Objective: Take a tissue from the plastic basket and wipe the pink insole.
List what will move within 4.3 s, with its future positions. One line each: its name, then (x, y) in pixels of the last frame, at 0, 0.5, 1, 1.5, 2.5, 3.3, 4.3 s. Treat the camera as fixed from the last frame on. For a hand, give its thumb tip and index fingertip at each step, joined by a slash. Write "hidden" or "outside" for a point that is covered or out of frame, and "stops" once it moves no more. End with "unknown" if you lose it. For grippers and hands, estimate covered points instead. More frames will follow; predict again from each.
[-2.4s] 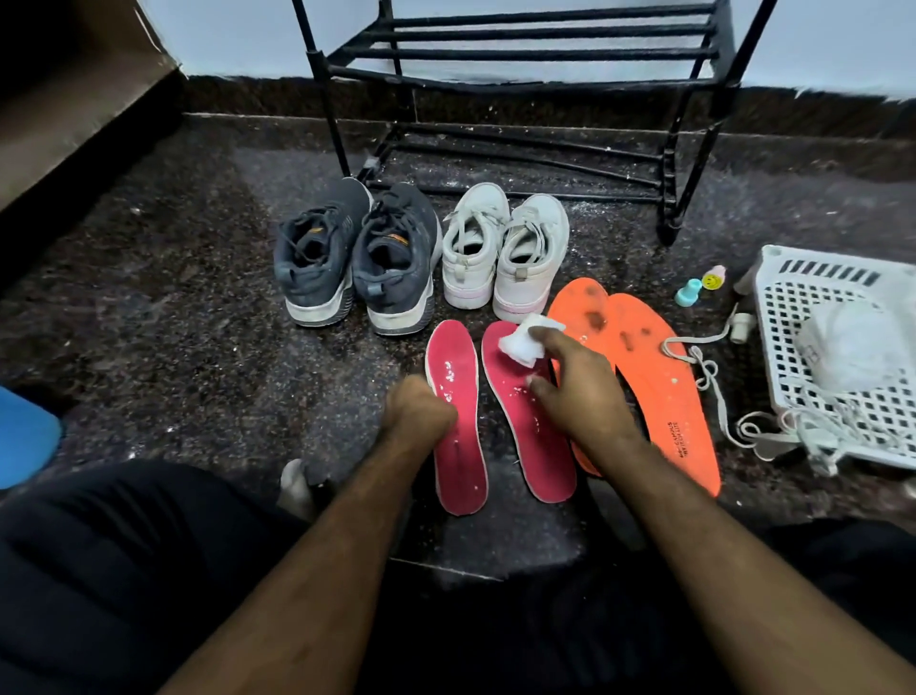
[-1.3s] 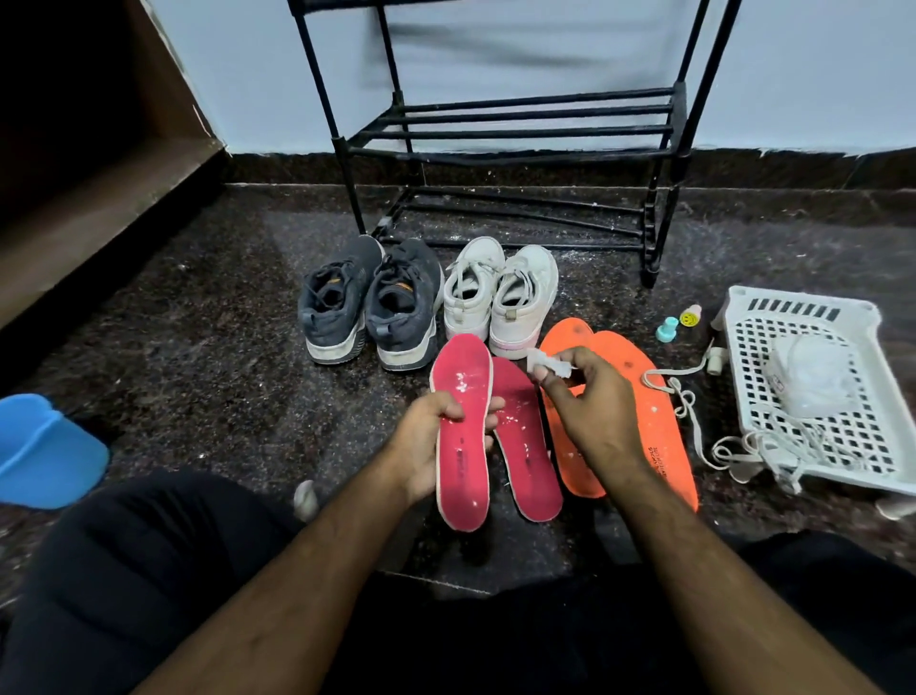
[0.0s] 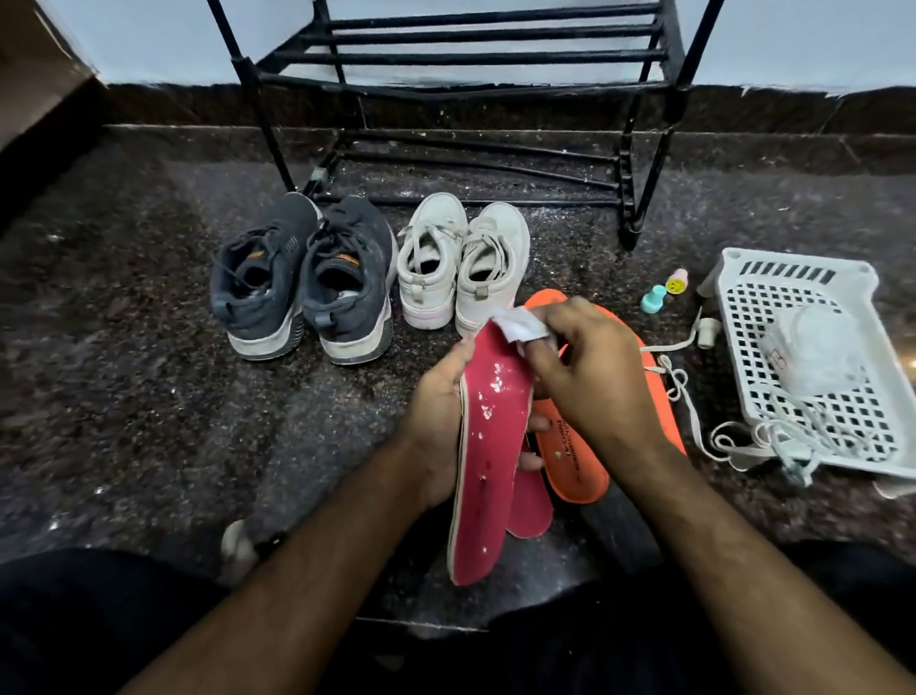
pink insole: (488, 444) (488, 453) (487, 447) (489, 453) (489, 427) (474, 436) (466, 438)
white tissue: (520, 325) (510, 332) (504, 335) (486, 373) (490, 346) (469, 401) (466, 416)
left hand: (484, 333)/(553, 366) (487, 337)/(546, 375) (482, 347)/(538, 377) (476, 351)/(534, 392) (450, 341)/(517, 358) (450, 341)/(521, 374) (446, 338)/(505, 362)
right hand: (529, 337)/(519, 327) (517, 350)/(509, 335) (528, 347)/(521, 330) (507, 386)/(493, 378) (512, 372)/(500, 357) (486, 410)/(458, 399) (471, 425)/(468, 383)

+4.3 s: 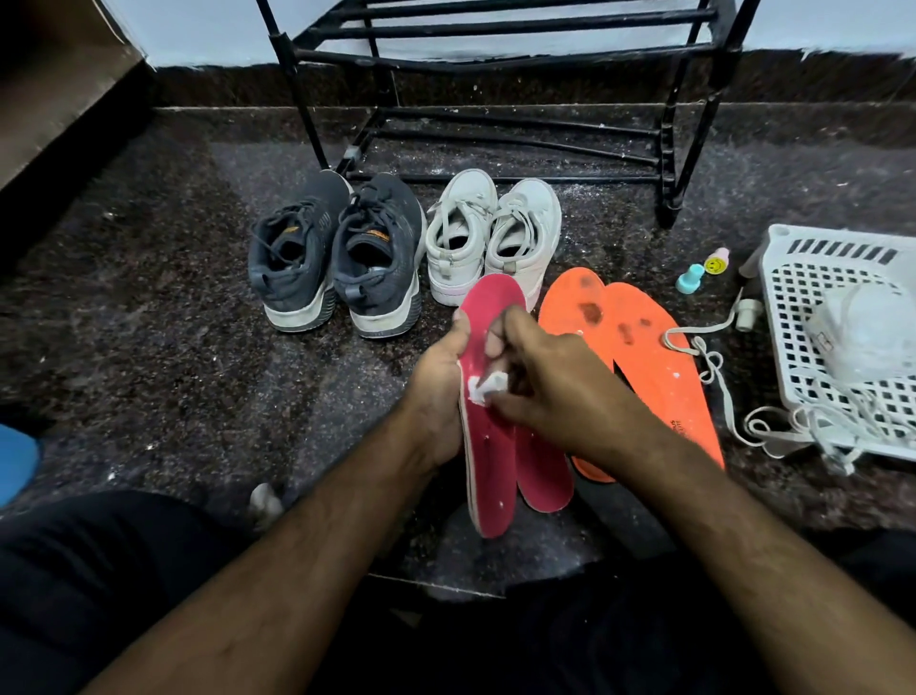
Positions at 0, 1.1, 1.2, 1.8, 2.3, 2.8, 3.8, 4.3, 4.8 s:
pink insole: (488, 410) (502, 415) (510, 416) (497, 423) (509, 424) (495, 424) (513, 427) (501, 428) (512, 429)
white tissue: (488, 387) (510, 364) (538, 326) (511, 375) (560, 322) (510, 379) (566, 325) (518, 382) (551, 334)
left hand: (471, 311)/(529, 335) (490, 322)/(542, 349) (499, 322)/(555, 356) (501, 325)/(539, 364) (508, 320)/(566, 352) (504, 328)/(545, 367) (511, 326)/(572, 371) (508, 329)/(561, 366) (519, 329)/(575, 368)
right hand: (493, 396)/(491, 354) (509, 371)/(521, 346) (534, 327)/(557, 305) (512, 383)/(524, 358) (557, 324)/(579, 302) (513, 395)/(523, 364) (562, 333)/(576, 293) (515, 390)/(517, 349) (550, 343)/(553, 307)

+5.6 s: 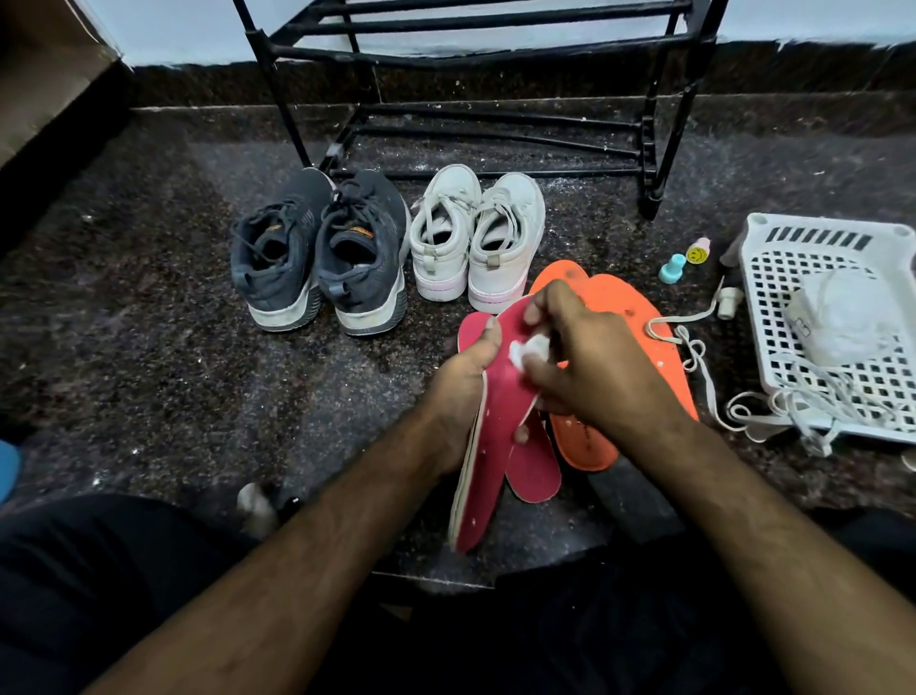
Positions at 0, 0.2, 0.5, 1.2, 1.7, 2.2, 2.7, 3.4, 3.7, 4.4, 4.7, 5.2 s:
white tissue: (528, 350) (527, 330) (540, 333) (498, 378) (528, 347) (532, 332) (537, 317) (510, 354) (509, 352) (555, 299) (530, 329) (560, 293)
left hand: (500, 318)/(554, 350) (497, 316)/(555, 348) (496, 318)/(555, 356) (491, 317)/(542, 355) (496, 316)/(555, 352) (496, 317)/(556, 352) (504, 317)/(561, 357) (493, 311)/(544, 350) (491, 307)/(546, 353) (500, 308)/(565, 348) (498, 308)/(560, 350) (506, 314)/(573, 352)
right hand: (527, 359)/(529, 321) (525, 339)/(528, 305) (541, 345)/(538, 307) (498, 391)/(496, 350) (525, 359)/(529, 321) (534, 343)/(533, 309) (537, 331)/(541, 297) (508, 365)/(506, 341) (511, 363)/(500, 350) (556, 313)/(549, 296) (537, 339)/(525, 325) (559, 307)/(556, 290)

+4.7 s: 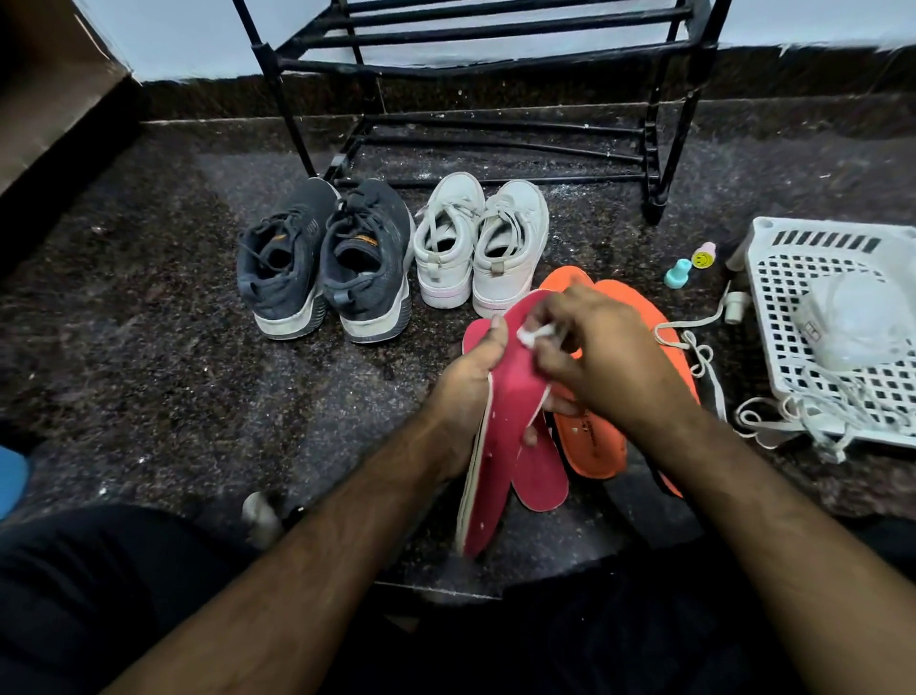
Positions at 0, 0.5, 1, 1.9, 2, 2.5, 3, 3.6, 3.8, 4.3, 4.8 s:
pink insole: (507, 418) (515, 419) (507, 413) (490, 409) (493, 407) (493, 404) (509, 405) (494, 411) (511, 411) (506, 409) (497, 409)
white tissue: (535, 335) (565, 299) (545, 314) (500, 375) (507, 379) (500, 363) (558, 296) (511, 370) (571, 298) (539, 321) (514, 363)
left hand: (503, 315)/(566, 356) (511, 321)/(579, 358) (500, 312)/(566, 354) (487, 308)/(553, 351) (490, 309)/(556, 354) (487, 302)/(551, 342) (496, 301)/(559, 334) (493, 311)/(548, 365) (508, 310)/(558, 351) (502, 311)/(560, 358) (494, 308)/(558, 355)
right hand: (542, 345)/(530, 331) (564, 313)/(561, 296) (550, 334)/(540, 315) (494, 390)/(487, 379) (503, 393)/(495, 381) (497, 371)/(496, 362) (552, 298)/(553, 287) (502, 381)/(503, 375) (563, 301)/(567, 293) (531, 326)/(529, 319) (513, 370)/(502, 362)

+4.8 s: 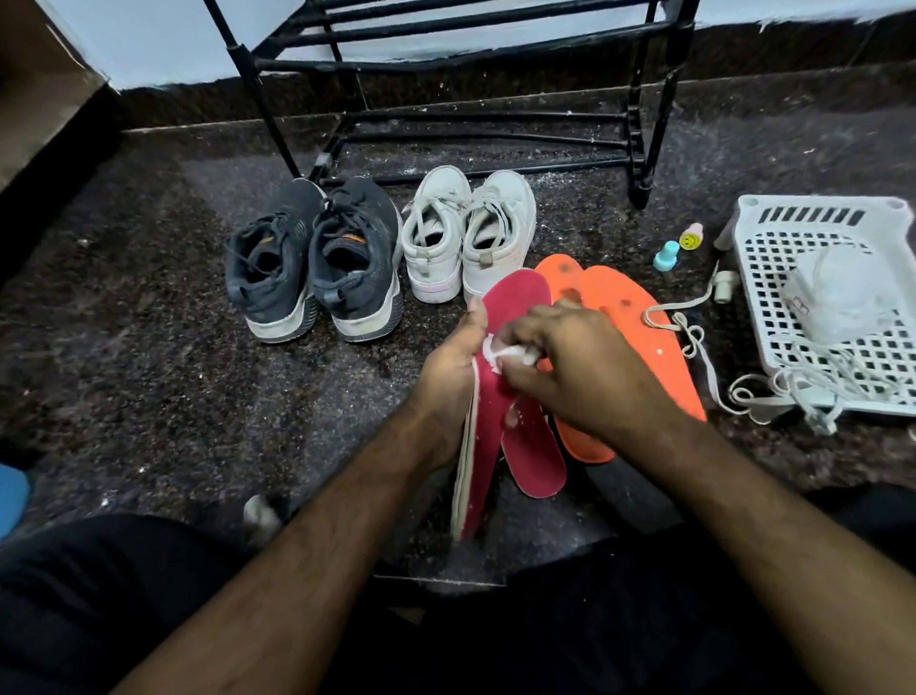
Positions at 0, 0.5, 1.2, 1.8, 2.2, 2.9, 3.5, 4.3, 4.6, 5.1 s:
pink insole: (491, 400) (500, 394) (487, 380) (482, 367) (477, 363) (485, 370) (493, 376) (476, 363) (510, 384) (512, 391)
white tissue: (505, 354) (520, 314) (486, 350) (472, 376) (473, 386) (475, 362) (488, 357) (466, 382) (515, 305) (510, 311)
left hand: (483, 300)/(548, 344) (487, 301)/(556, 328) (476, 296)/(543, 338) (466, 289)/(549, 327) (460, 287)/(539, 327) (457, 296)/(539, 325) (469, 305)/(549, 328) (451, 290)/(528, 308) (488, 300)/(547, 316) (502, 311)/(556, 331)
right hand: (504, 360)/(494, 354) (534, 313)/(539, 292) (492, 363)/(498, 357) (479, 385)/(466, 372) (479, 394)/(464, 383) (483, 370)/(487, 382) (496, 370)/(494, 366) (471, 391)/(468, 391) (519, 312)/(521, 304) (513, 322)/(513, 313)

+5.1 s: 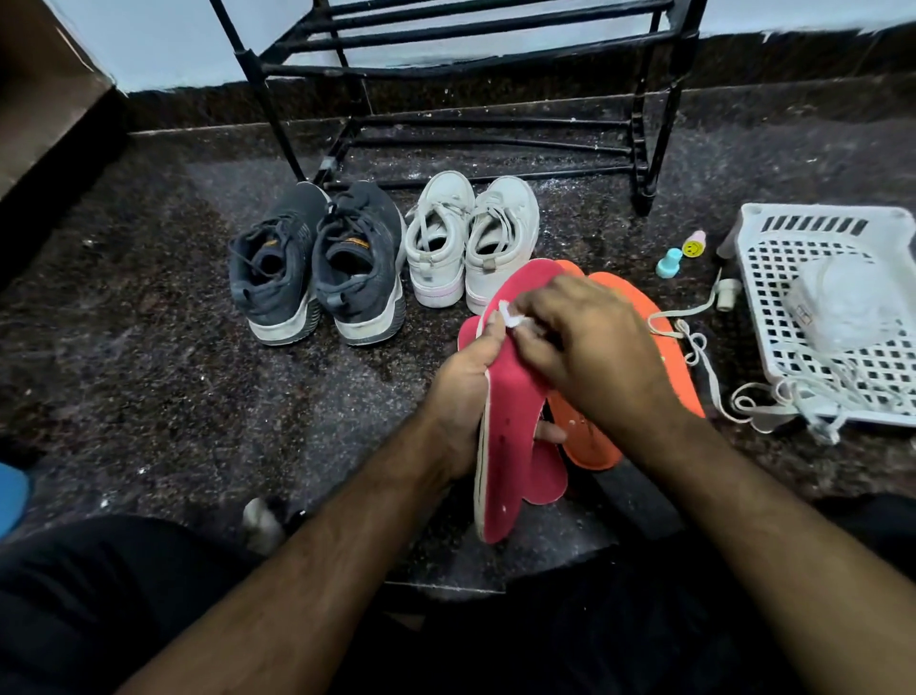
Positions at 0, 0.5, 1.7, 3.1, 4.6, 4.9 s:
pink insole: (514, 397) (513, 391) (502, 391) (486, 326) (514, 350) (519, 357)
white tissue: (512, 317) (545, 298) (514, 338) (511, 327) (508, 346) (514, 334)
left hand: (505, 316)/(559, 337) (495, 306)/(559, 334) (479, 303)/(551, 327) (477, 304)/(536, 328) (489, 308)/(565, 340) (496, 315)/(573, 349)
right hand: (516, 328)/(516, 319) (548, 306)/(546, 296) (527, 348)/(509, 337) (504, 335)/(503, 322) (505, 358)/(502, 349) (513, 344)/(506, 336)

